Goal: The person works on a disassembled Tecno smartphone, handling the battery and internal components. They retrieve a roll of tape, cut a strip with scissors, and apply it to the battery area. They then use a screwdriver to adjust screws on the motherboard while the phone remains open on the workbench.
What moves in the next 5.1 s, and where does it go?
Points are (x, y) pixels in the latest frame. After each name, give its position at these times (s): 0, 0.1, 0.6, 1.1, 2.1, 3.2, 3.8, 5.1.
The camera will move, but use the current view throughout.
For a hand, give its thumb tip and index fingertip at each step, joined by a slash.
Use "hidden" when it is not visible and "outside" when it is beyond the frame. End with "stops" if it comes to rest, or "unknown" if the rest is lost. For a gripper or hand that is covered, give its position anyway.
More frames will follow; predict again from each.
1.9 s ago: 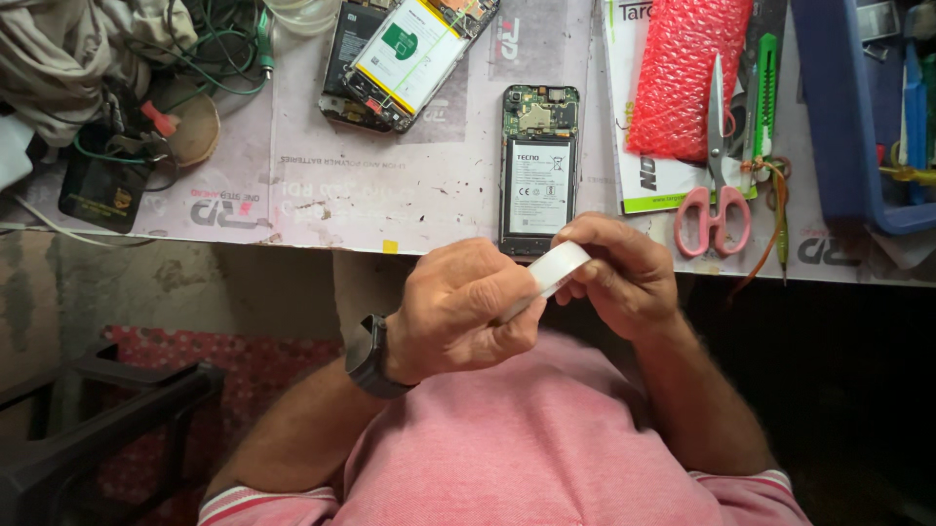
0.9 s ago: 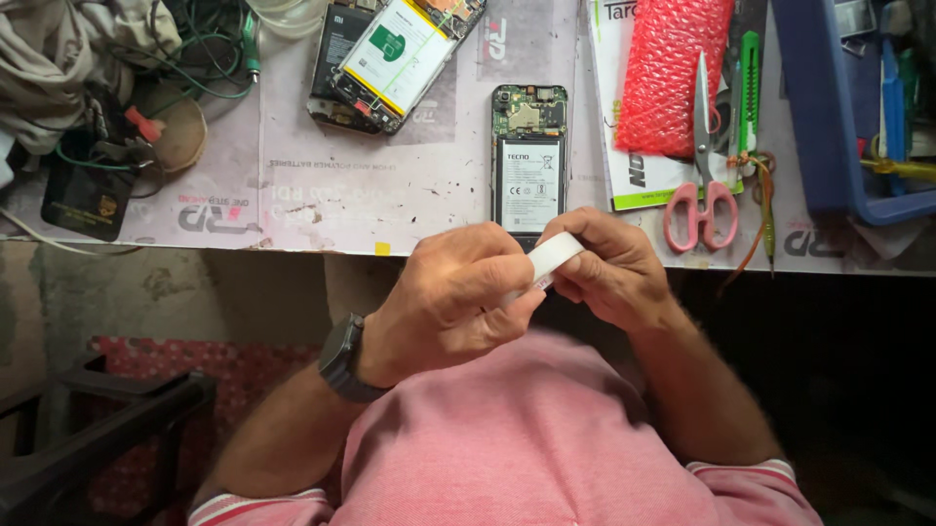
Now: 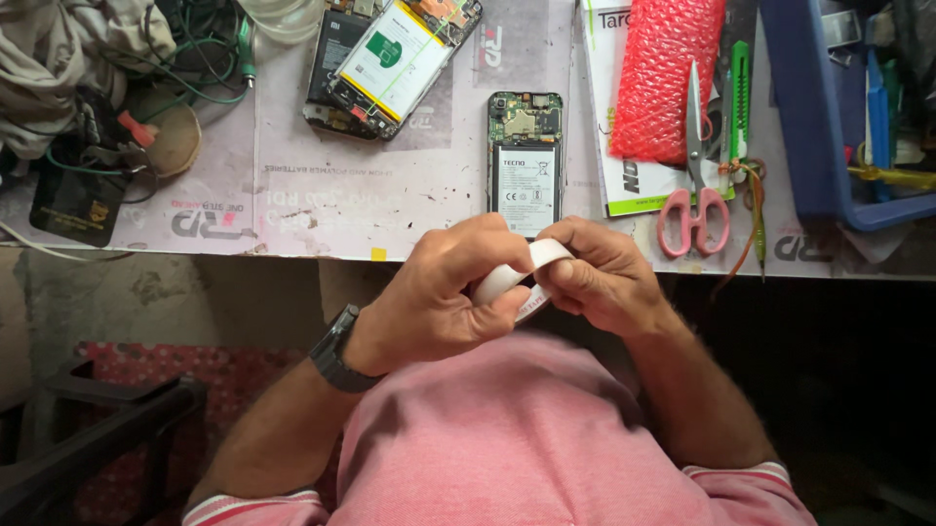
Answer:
roll of white tape: (522, 281) (524, 281) (528, 277) (534, 275) (547, 235) (570, 207) (599, 122) (658, 96)
pink-handled scissors: (695, 169) (695, 169) (695, 169) (695, 169) (695, 169) (711, 168) (683, 282) (614, 192)
left hand: (524, 291)/(521, 266) (524, 293)/(523, 274) (528, 291)/(521, 280) (530, 298)/(497, 281) (493, 226)/(491, 229) (495, 185)/(514, 197) (530, 103)/(555, 109) (600, 91)/(607, 102)
right hand: (570, 264)/(538, 257) (572, 265)/(539, 259) (578, 262)/(543, 254) (577, 267)/(549, 255) (563, 270)/(576, 237) (699, 205)/(731, 206) (664, 320)/(685, 249) (647, 235)/(615, 220)

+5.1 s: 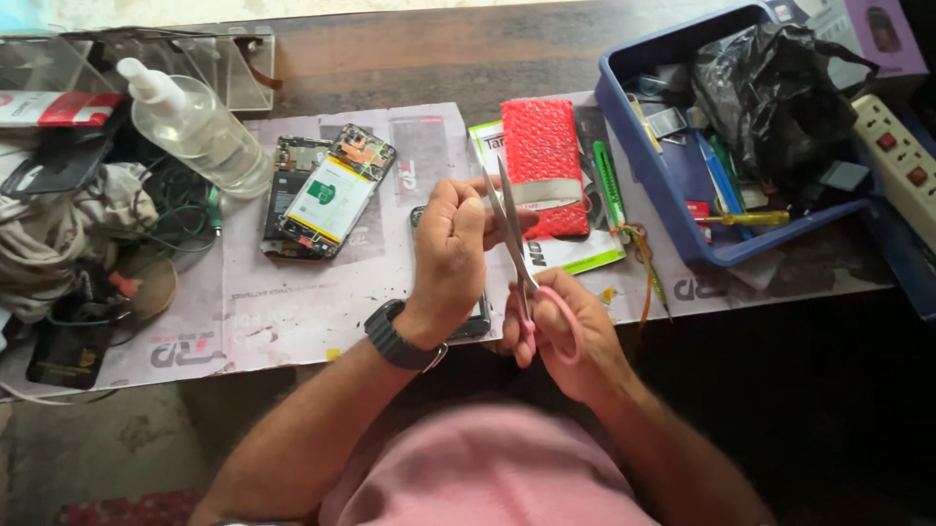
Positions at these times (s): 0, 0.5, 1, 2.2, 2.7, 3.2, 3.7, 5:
pink-handled scissors: (524, 270) (571, 256) (580, 215) stops
small strip of tape: hidden hidden (478, 204) (396, 234) (392, 273) (382, 267) (403, 286) (430, 312)
left hand: (475, 201)/(483, 207) (478, 189)/(491, 183) (464, 205)/(472, 210) (385, 244)/(391, 248) (387, 275)/(387, 279) (377, 269)/(378, 272) (396, 285)/(378, 284) (398, 314)/(397, 326)
right hand: (541, 299)/(520, 292) (552, 292)/(580, 257) (581, 254)/(584, 255) (597, 253)/(607, 244) (492, 290)/(501, 286) (488, 285)/(497, 277) (469, 311)/(472, 306) (448, 318)/(449, 314)

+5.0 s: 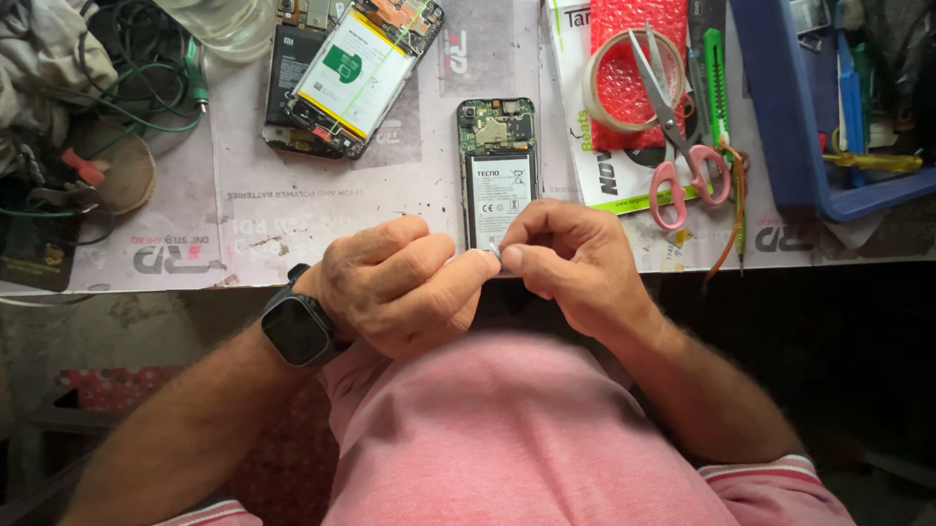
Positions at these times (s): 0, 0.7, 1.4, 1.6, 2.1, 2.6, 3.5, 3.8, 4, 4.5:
small strip of tape: (494, 254) (512, 252) (527, 113) (514, 104) (504, 106) (505, 105) (598, 234) (605, 246) (604, 250) (587, 262)
left hand: (461, 258)/(460, 274) (472, 251)/(465, 259) (487, 257)/(464, 184) (491, 248)/(465, 165) (485, 254)/(468, 165) (479, 250)/(464, 165) (597, 241)/(575, 235) (597, 250)/(589, 251) (597, 251)/(588, 243) (581, 261)/(571, 261)
right hand: (509, 259)/(509, 253) (524, 243)/(528, 252) (534, 121)/(542, 108) (519, 113)/(525, 101) (516, 107)/(516, 103) (513, 104)/(515, 100) (605, 235)/(617, 238) (611, 252)/(614, 256) (614, 256)/(615, 256) (597, 267)/(603, 261)

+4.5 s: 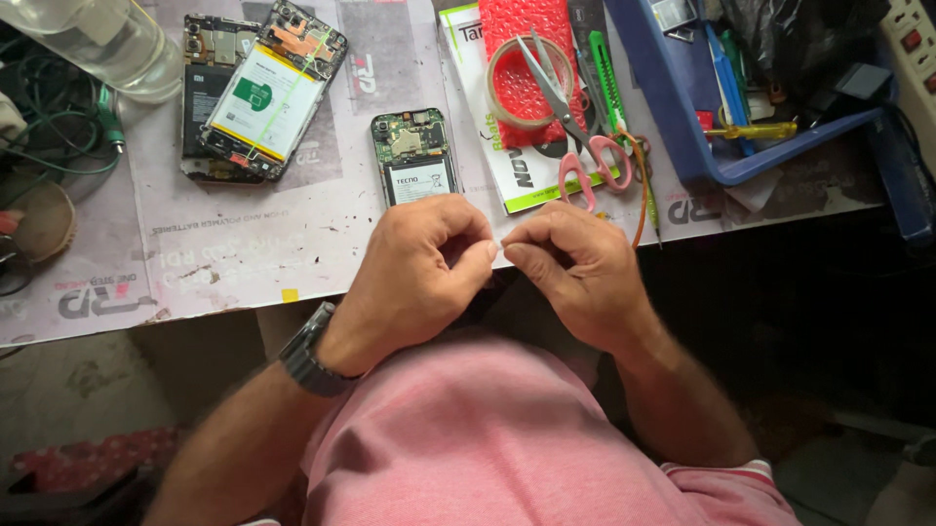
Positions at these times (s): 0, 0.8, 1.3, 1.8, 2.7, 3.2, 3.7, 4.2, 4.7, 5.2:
roll of white tape: (529, 82) (529, 82) (529, 82) (529, 82) (493, 56) (467, 109) (489, 114) (480, 124) (475, 141) (470, 160)
pink-handled scissors: (570, 126) (570, 126) (570, 126) (570, 126) (583, 136) (561, 224) (561, 224) (561, 224) (561, 224) hidden
left hand: (490, 246)/(482, 248) (517, 225)/(510, 210) (545, 195)/(541, 167) (516, 149)/(508, 123) (458, 98)/(452, 108) (423, 155)/(429, 126) (427, 157)/(426, 101) (424, 149)/(426, 140) (415, 150)/(411, 155) (408, 161)/(412, 165)
right hand: (511, 252)/(515, 245) (564, 270)/(567, 269) (590, 274)/(581, 295) (560, 294)/(571, 258) (558, 145)/(583, 91) (489, 125)/(499, 72) (497, 156)/(505, 93) (498, 164)/(498, 109) (495, 181)/(489, 122) (489, 198)/(488, 142)

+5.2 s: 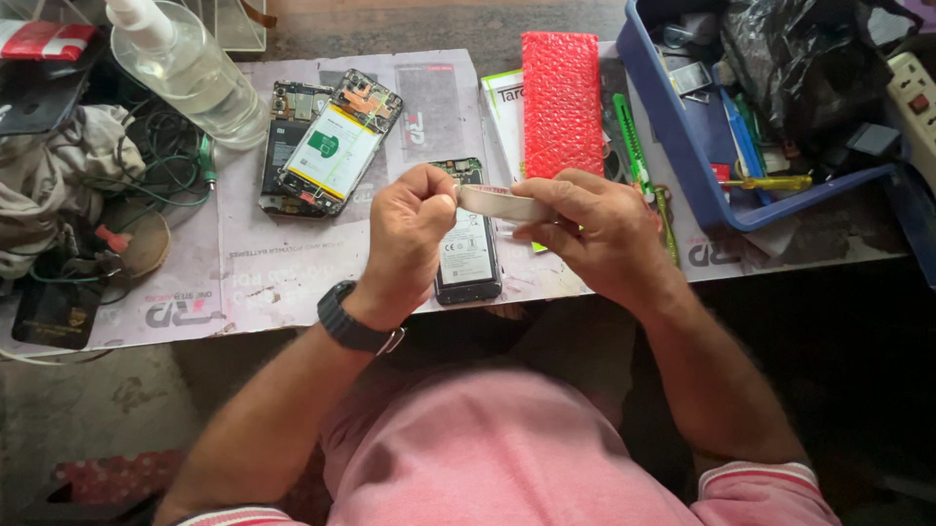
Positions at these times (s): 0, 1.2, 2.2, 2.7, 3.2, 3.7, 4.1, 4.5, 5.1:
roll of white tape: (503, 203) (503, 131) (549, 97) (559, 106) (569, 133) (562, 137) (558, 107) (563, 122) (572, 136)
pink-handled scissors: hidden (593, 240) (569, 229) (544, 204) (712, 171) (626, 85) (558, 225) (551, 204) (553, 197)
left hand: (450, 202)/(453, 206) (435, 139)/(447, 140) (489, 120)/(502, 116) (502, 134)/(515, 136) (505, 146)/(521, 148) (509, 142)/(522, 142) (496, 123)/(504, 125) (510, 140)/(522, 138) (520, 152)/(535, 140)
right hand: (519, 234)/(518, 187) (611, 256)/(621, 240) (579, 284)/(536, 257) (538, 253)/(521, 229) (635, 220)/(698, 155) (606, 143)/(627, 93) (554, 295)/(543, 262) (547, 257)/(537, 239) (557, 246)/(542, 235)

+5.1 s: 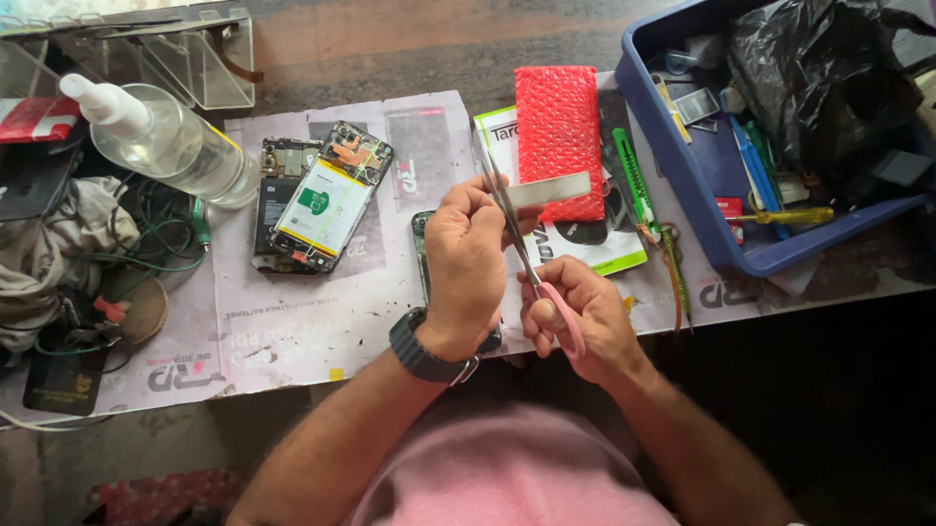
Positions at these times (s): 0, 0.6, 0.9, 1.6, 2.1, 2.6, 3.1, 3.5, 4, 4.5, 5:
roll of white tape: (544, 191) (545, 196) (552, 184) (560, 175) stops
pink-handled scissors: (525, 260) (539, 275) (630, 195) (555, 206) stops
small strip of tape: hidden hidden hidden (447, 248) (442, 269) (451, 274) (449, 268) (444, 271) (447, 275) (505, 174) (453, 210)
left hand: (493, 207)/(508, 193) (484, 205)/(505, 190) (492, 167)/(504, 168) (430, 243)/(454, 222) (431, 285)/(478, 250) (433, 280)/(479, 247) (430, 271)/(477, 245) (428, 278)/(482, 249) (434, 275)/(480, 249) (500, 377)/(509, 350) (454, 366)/(422, 264)
right hand: (538, 303)/(526, 286) (551, 318)/(537, 295) (611, 219)/(648, 213) (504, 276)/(520, 259) (461, 288)/(447, 269) (466, 278)/(459, 269) (460, 269)/(459, 258) (461, 269)/(446, 255) (460, 273)/(449, 267) (512, 206)/(510, 178) (466, 216)/(461, 199)

